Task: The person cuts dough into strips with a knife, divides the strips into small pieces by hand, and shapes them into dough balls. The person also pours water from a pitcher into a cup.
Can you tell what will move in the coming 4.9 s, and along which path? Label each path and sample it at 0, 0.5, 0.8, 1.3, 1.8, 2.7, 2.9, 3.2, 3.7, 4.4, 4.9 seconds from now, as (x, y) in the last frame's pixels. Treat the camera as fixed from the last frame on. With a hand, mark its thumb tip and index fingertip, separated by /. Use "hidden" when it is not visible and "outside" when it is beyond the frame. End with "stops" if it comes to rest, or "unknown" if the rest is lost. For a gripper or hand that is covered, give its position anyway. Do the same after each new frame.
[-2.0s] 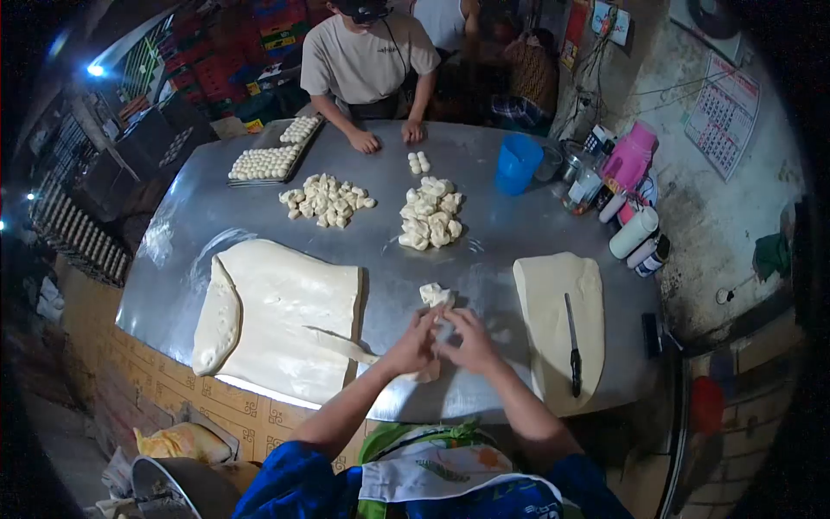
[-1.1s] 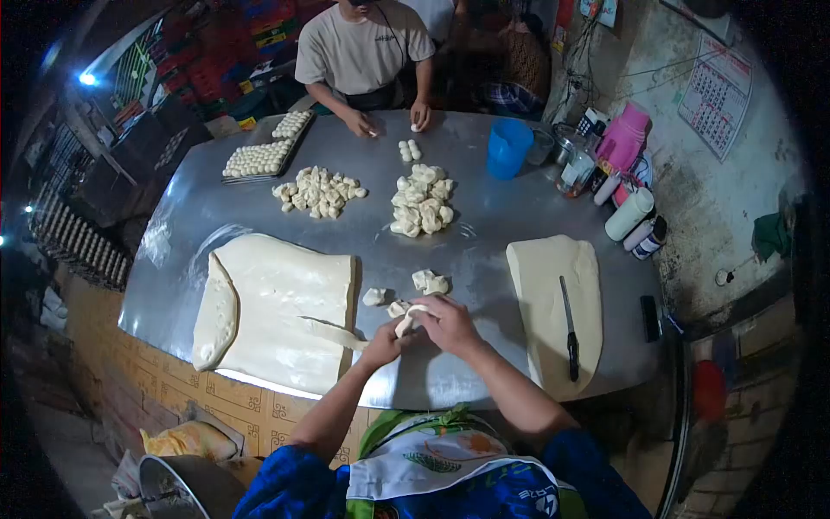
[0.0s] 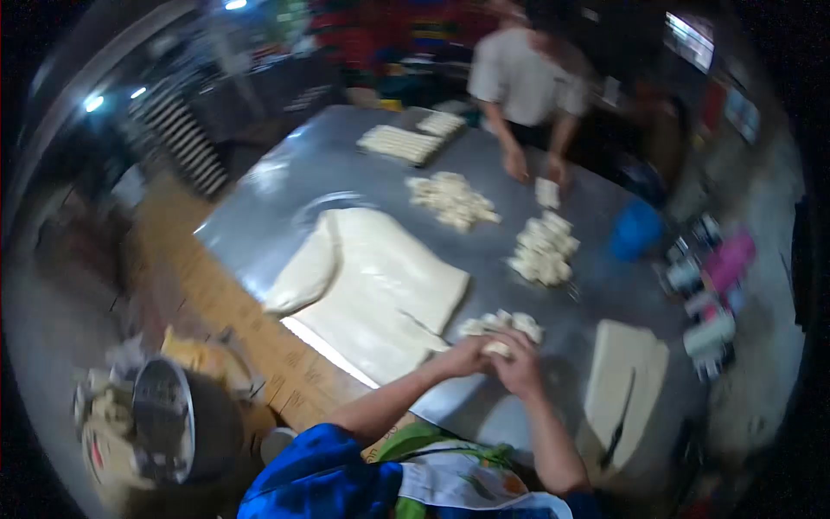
long dough strip: (456, 353) (458, 350) (458, 336) (504, 368) (499, 383) (509, 380) (522, 368) (529, 361) hidden hidden hidden
bunch of dough pieces: (503, 326) (503, 326) (503, 326) (503, 326) (503, 326) (503, 326) (503, 326) (503, 326) (510, 330) (550, 227) hidden
left hand: (488, 364)/(497, 349) (472, 358)/(481, 337) (456, 343)/(465, 323) (500, 379)/(500, 377) (506, 383)/(519, 367) (508, 387)/(528, 364) (526, 366)/(549, 343) (520, 372)/(533, 361) (494, 337)/(502, 324) (528, 222)/(533, 205) (494, 361)/(482, 358)
right hand: (493, 354)/(493, 336) (487, 342)/(493, 325) (467, 352)/(470, 332) (505, 368)/(513, 352) (524, 366)/(539, 349) (538, 368)/(546, 349) (516, 383)/(517, 359) (527, 365)/(536, 346) (521, 359)/(541, 332) (556, 252)/(587, 232) (601, 316)/(606, 307)

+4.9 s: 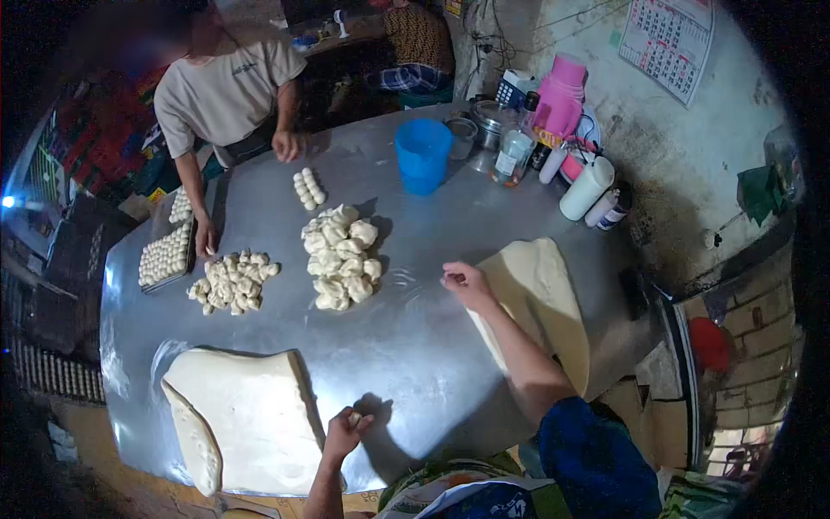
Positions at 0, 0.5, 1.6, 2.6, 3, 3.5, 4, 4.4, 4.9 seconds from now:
blue plastic pitcher: (423, 156) (423, 156) (423, 156) (429, 162) (462, 170) (478, 201) (470, 196) (467, 190) (463, 185)
clear cup with gray rim and handle: (459, 138) (459, 138) (418, 214) stops
left hand: (371, 419)/(360, 422) (382, 410)/(375, 410) (375, 407)/(370, 405) (372, 400)/(372, 400) (371, 403)/(370, 404) (371, 405)/(370, 407) unknown
right hand: (444, 283)/(444, 268) (460, 157)/(469, 140) (429, 237)/(431, 228) (449, 141)/(451, 133) (486, 159)/(488, 159) (499, 178)/(499, 169) (476, 170)/(479, 162) (471, 163)/(474, 157) (462, 160)/(465, 152)

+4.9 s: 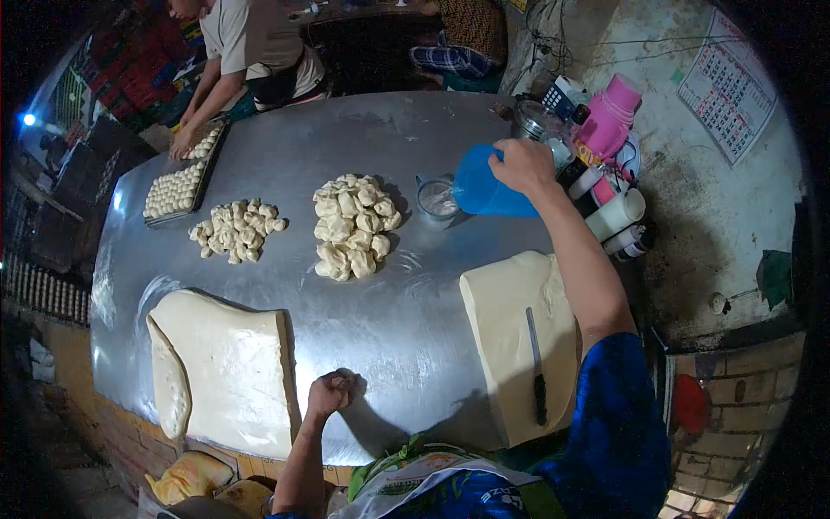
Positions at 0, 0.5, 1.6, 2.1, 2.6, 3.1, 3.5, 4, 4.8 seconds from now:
blue plastic pitcher: (493, 183) (493, 182) (504, 151) stops
clear cup with gray rim and handle: (437, 202) (437, 202) (437, 202) (439, 202) (437, 229) (417, 407) hidden hidden hidden
right hand: (498, 157)/(503, 150) (502, 159)/(507, 153) (530, 152)/(541, 158) (419, 224)/(462, 195) (417, 246)/(457, 218) (399, 453)/(437, 342) unknown

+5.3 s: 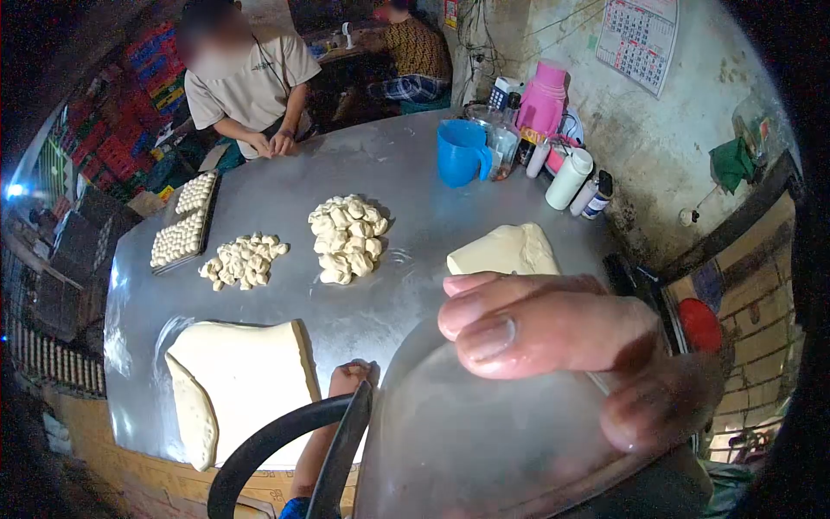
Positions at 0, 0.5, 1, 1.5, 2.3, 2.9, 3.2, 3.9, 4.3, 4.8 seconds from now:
left hand: (365, 371)/(369, 374) (366, 369)/(370, 374) (367, 370)/(371, 373) (364, 371)/(369, 373) (363, 371)/(366, 373) (362, 368)/(366, 372) (362, 365)/(367, 368) (364, 372)/(366, 371) (392, 418)/(387, 421) (404, 449)/(391, 442)

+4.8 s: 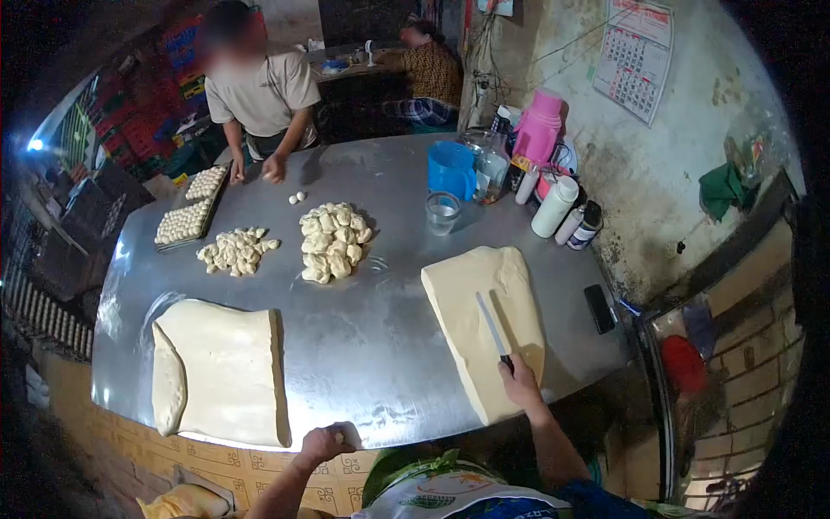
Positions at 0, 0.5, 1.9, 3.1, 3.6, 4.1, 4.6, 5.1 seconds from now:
black-handled knife: (499, 344) (482, 340) (449, 279) (486, 300) (491, 333) (518, 460) (479, 263) (523, 369)
right hand: (503, 366)/(507, 362) (487, 365)/(491, 362) (460, 301)/(453, 279) (491, 330)/(491, 308) (500, 358)/(492, 339) (522, 488)/(525, 460) (488, 282)/(483, 264) (527, 388)/(525, 364)

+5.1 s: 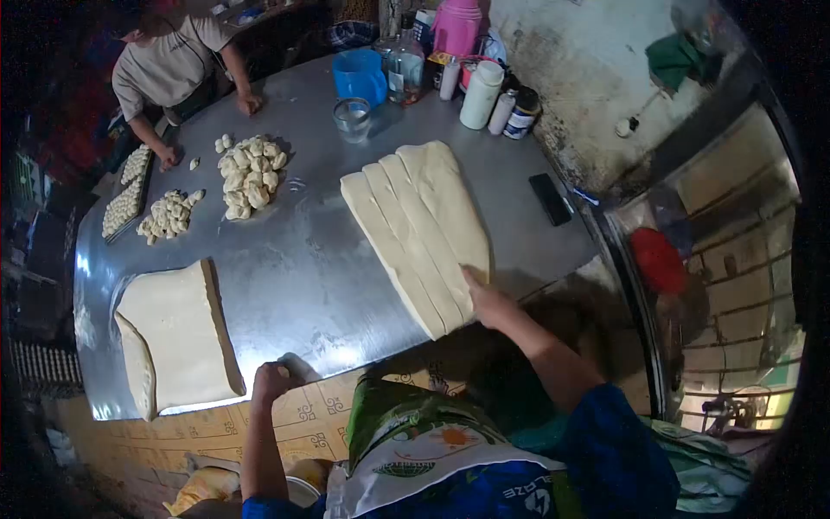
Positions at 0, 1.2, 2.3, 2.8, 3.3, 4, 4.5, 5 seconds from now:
black-handled knife: (463, 269) hidden (444, 229) stops
long dough strip: (388, 257) (396, 253) (521, 295) (288, 347) (229, 347) (265, 341) (257, 342) (246, 343)
small dough piece: hidden hidden hidden hidden hidden (285, 300) (266, 295) (199, 259)
left hand: (295, 379)/(286, 377) (281, 276)/(294, 268) (426, 328)/(424, 304) (232, 372)/(224, 347) (217, 345)/(213, 330) (281, 352)/(286, 339) (260, 336)/(262, 321) (249, 320)/(247, 301)
right hand: (471, 291)/(463, 262) (314, 191)/(324, 177) (592, 269)/(615, 262) (239, 347)/(248, 350) (171, 331)/(161, 310) (284, 307)/(289, 293) (260, 304)/(261, 281) (240, 320)/(229, 297)

